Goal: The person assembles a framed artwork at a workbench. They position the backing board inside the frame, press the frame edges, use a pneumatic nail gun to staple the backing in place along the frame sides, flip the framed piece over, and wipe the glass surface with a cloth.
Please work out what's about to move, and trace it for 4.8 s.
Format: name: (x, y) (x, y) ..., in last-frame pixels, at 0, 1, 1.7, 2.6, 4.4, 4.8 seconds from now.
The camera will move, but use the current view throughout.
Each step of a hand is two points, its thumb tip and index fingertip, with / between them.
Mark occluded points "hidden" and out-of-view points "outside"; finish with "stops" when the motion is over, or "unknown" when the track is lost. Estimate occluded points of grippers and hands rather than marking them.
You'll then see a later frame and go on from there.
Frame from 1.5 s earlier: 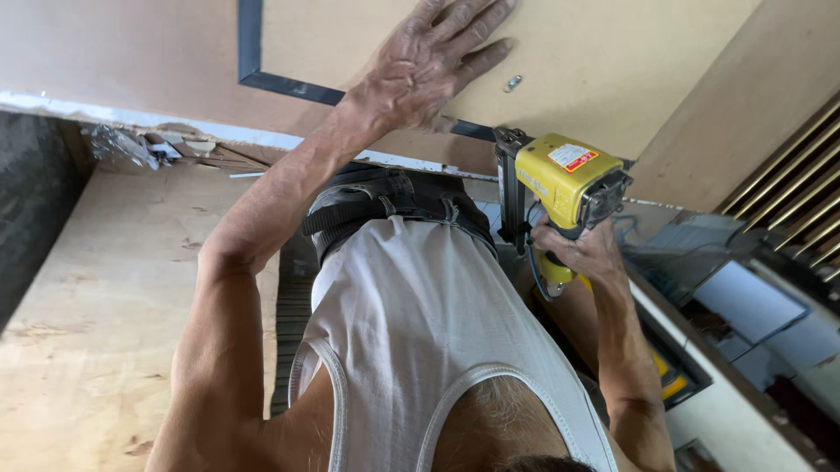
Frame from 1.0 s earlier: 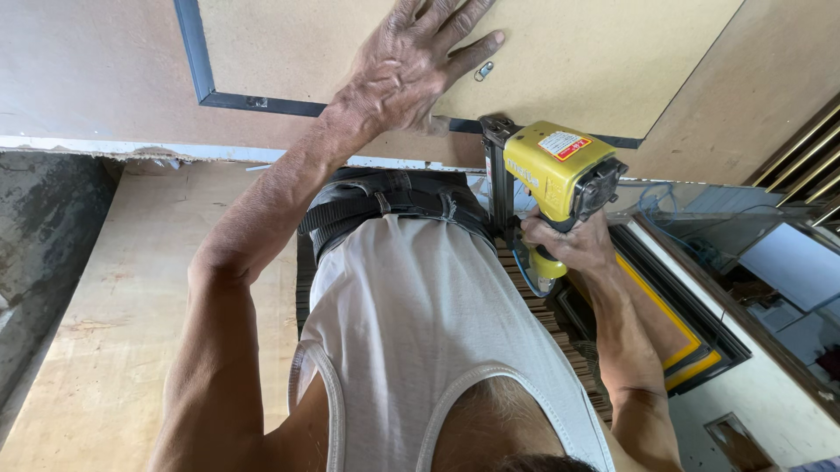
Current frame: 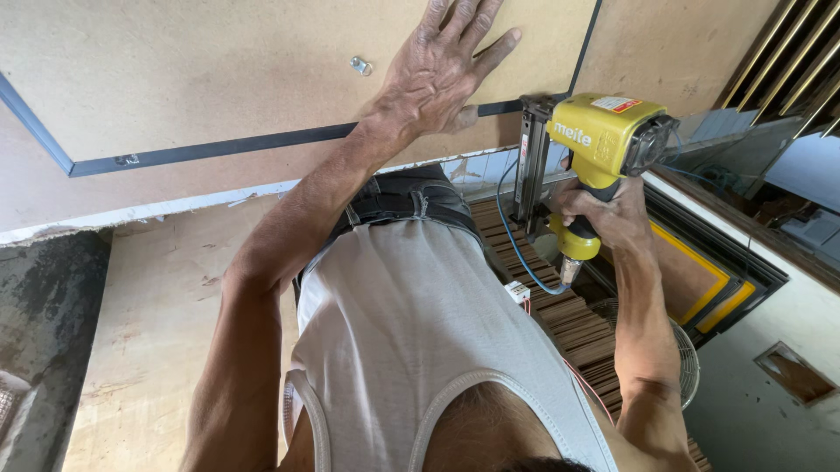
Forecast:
yellow pneumatic nail gun: (591, 168) outside hidden outside stops
framed calligraphy artwork with backing board: (295, 52) (295, 52) (483, 85) outside hidden hidden
left hand: (468, 110)/(511, 32) (371, 3)/outside outside outside outside unknown
right hand: (567, 204)/(569, 166) outside (786, 102)/(752, 98) outside outside unknown

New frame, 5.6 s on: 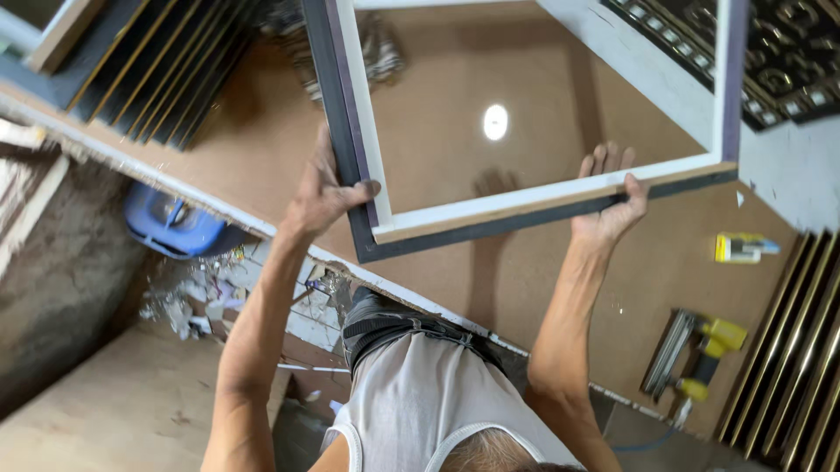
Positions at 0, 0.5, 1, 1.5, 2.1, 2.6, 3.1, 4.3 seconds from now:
black frame with glass and white liner: (532, 98) (526, 247) (545, 250) stops
plaid cloth: (352, 55) (352, 55) (383, 80) (522, 307) (575, 272) (491, 249) (525, 232) (568, 311)
left hand: (377, 184)/(351, 111) (405, 160)/(394, 128) (375, 96)/(380, 98) (510, 332)/(513, 320) (444, 144)/(444, 135) (442, 146)/(443, 138) (441, 147)/(443, 139) (551, 251)/(564, 222)
right hand: (638, 177)/(631, 150) (552, 329)/(551, 314) (535, 311)/(538, 272) (545, 297)/(539, 293) (555, 302)/(570, 275) (476, 280)/(481, 244) (502, 244)/(517, 198) (551, 328)/(560, 304)

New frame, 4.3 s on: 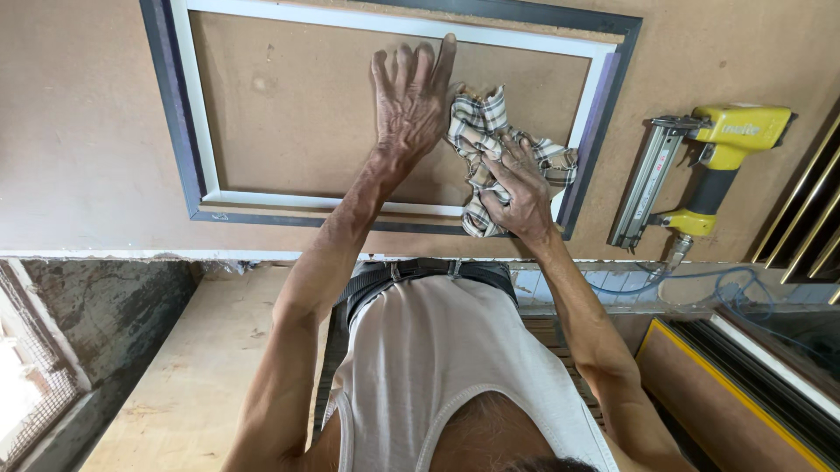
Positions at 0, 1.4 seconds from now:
left hand: (456, 84)/(446, 34) (434, 90)/(447, 51)

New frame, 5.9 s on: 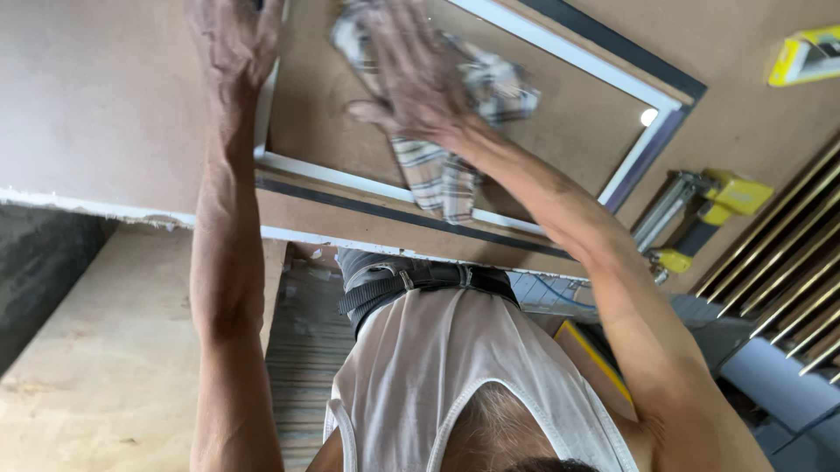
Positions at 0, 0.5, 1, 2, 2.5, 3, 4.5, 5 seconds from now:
plaid cloth: (440, 111) (564, 139) (359, 29) (488, 124) (496, 103) (405, 72) (579, 129) (582, 125)
right hand: (355, 110)/(374, 10) (529, 149)/(580, 121) (322, 110)/(370, 51) (449, 171)/(481, 99) (464, 146)/(523, 100) (374, 120)/(402, 23) (535, 169)/(584, 136) (538, 173)/(585, 141)

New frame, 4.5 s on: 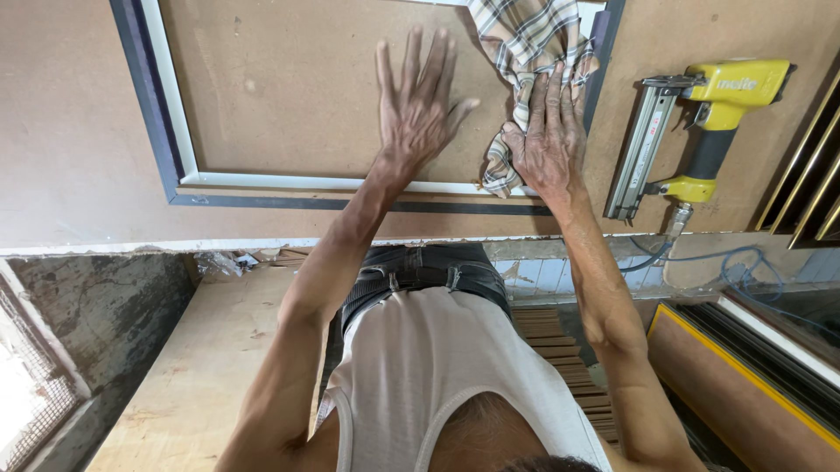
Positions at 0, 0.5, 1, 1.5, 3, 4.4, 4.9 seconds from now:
plaid cloth: (532, 72) (532, 67) (641, 64) (592, 91) (615, 74) (278, 84) (319, 130)
left hand: (477, 108)/(449, 50) (491, 101)/(462, 29) (417, 88)/(370, 21) (526, 144)/(537, 78) (442, 115)/(413, 30) unknown
right hand: (499, 128)/(541, 78) (503, 132)/(543, 83) (612, 123)/(631, 98) (559, 145)/(580, 117) (582, 130)/(602, 103) (250, 106)/(233, 37) (369, 151)/(346, 139)

